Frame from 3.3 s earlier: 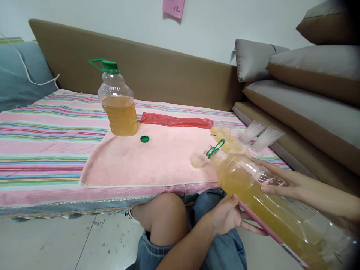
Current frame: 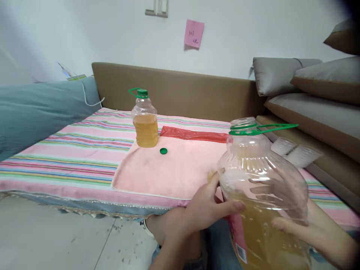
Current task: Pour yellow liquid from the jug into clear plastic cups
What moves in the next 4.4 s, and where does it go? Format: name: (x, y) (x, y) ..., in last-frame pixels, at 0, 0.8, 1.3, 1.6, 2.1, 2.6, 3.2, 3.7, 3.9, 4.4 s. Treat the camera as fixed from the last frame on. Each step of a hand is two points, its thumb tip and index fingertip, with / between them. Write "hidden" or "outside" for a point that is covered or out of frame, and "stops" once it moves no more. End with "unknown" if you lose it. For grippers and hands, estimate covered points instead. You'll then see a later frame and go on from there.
large clear uncapped jug with green handle: (263, 204) (149, 143) (140, 146) (139, 147) (134, 144) (141, 139) stops
clear plastic cup: (214, 175) (214, 175) (214, 175) (214, 175) (215, 175) (217, 174) (222, 164) (223, 142) (223, 140) (224, 139)
left hand: (247, 204)/(235, 173) (113, 181)/(109, 187) (105, 183)/(100, 179) (134, 170)/(118, 162) (152, 169)/(129, 164) (220, 180)/(203, 159) (225, 164)/(210, 147) (226, 144)/(217, 130) (226, 142)/(218, 127) (227, 141)/(219, 127)
right hand: (264, 212)/(270, 164) (141, 153)/(162, 126) (133, 156)/(151, 132) (132, 155)/(150, 131) (200, 163)/(211, 150) (232, 177)/(226, 172) (236, 170)/(230, 167) (230, 169)/(225, 165) (226, 172)/(223, 166) (227, 173)/(224, 168)

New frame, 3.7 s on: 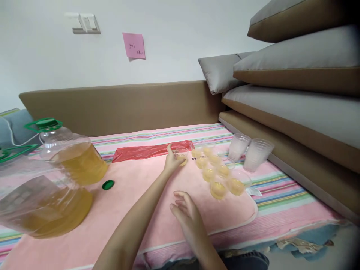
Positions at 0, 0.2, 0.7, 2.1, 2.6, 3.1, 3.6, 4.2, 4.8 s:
clear plastic cup: (181, 159) (183, 156) (184, 154) stops
clear plastic cup: hidden hidden hidden hidden (261, 149) (261, 149) (261, 149) (258, 148) (257, 120)
left hand: (185, 161)/(174, 146) (186, 157)/(176, 142) (188, 155)/(178, 141) (188, 157)/(177, 142) (169, 178)/(170, 184) (172, 201)/(175, 192) (169, 200)/(174, 194) (171, 202)/(176, 195) (165, 200)/(170, 193)
right hand: (176, 205)/(175, 195) (173, 209)/(173, 197) (174, 210)/(173, 201) (172, 205)/(171, 197) (177, 192)/(177, 188) (246, 173)/(243, 167) (257, 146)/(266, 131) (258, 146)/(264, 128) (261, 121)/(270, 89)

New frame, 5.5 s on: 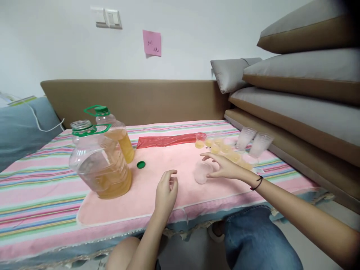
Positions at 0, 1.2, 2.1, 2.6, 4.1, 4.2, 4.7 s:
large clear uncapped jug with green handle: (101, 163) (102, 172) (109, 172) (171, 179) (284, 229) (280, 228) (280, 231)
left hand: (175, 178)/(178, 174) (80, 196)/(72, 193) (70, 196)/(75, 185) (132, 209)/(147, 176) (266, 244)/(280, 219) (259, 240)/(273, 218) (249, 227)/(265, 218)
right hand: (207, 175)/(199, 158) (123, 181)/(126, 156) (95, 187)/(114, 157) (156, 199)/(172, 160) (294, 239)/(294, 195) (291, 237)/(290, 192) (273, 225)/(265, 183)

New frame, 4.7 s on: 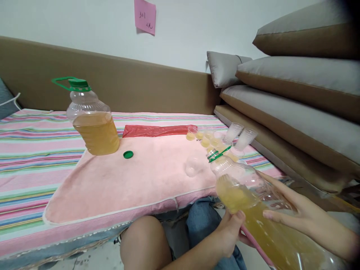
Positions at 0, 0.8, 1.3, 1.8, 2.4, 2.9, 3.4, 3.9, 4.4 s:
large clear uncapped jug with green handle: (264, 214) (262, 213) (262, 211) (262, 210) (261, 210) (260, 209) stops
left hand: (240, 212)/(250, 204) (233, 212)/(255, 204) (232, 210)/(256, 202) (231, 208)/(256, 201) (231, 210)/(259, 202) (230, 209)/(259, 201) (230, 207)/(259, 200) stops
right hand: (262, 209)/(254, 173) (257, 206)/(247, 170) (255, 202)/(245, 168) (253, 201)/(243, 167) (255, 204)/(242, 170) (252, 201)/(241, 170) (251, 199)/(241, 169) (250, 197)/(240, 170) (248, 198)/(242, 170)

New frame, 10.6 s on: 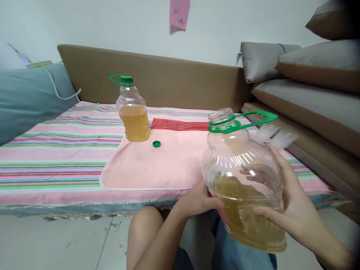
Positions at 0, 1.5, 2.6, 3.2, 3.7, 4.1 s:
large clear uncapped jug with green handle: (245, 182) (125, 138) (126, 133) stops
clear plastic cup: (216, 162) (216, 162) (216, 162) (218, 155) (218, 136) (219, 135)
left hand: (233, 201)/(238, 179) (151, 178)/(133, 171) (215, 171)/(207, 155) (223, 158)/(210, 143) (224, 138)/(215, 125) (224, 137)/(215, 125)
right hand: (245, 201)/(268, 148) (124, 147)/(141, 122) (233, 156)/(228, 157) (232, 155)/(228, 154) (234, 153)/(230, 151) (229, 157)/(226, 153)

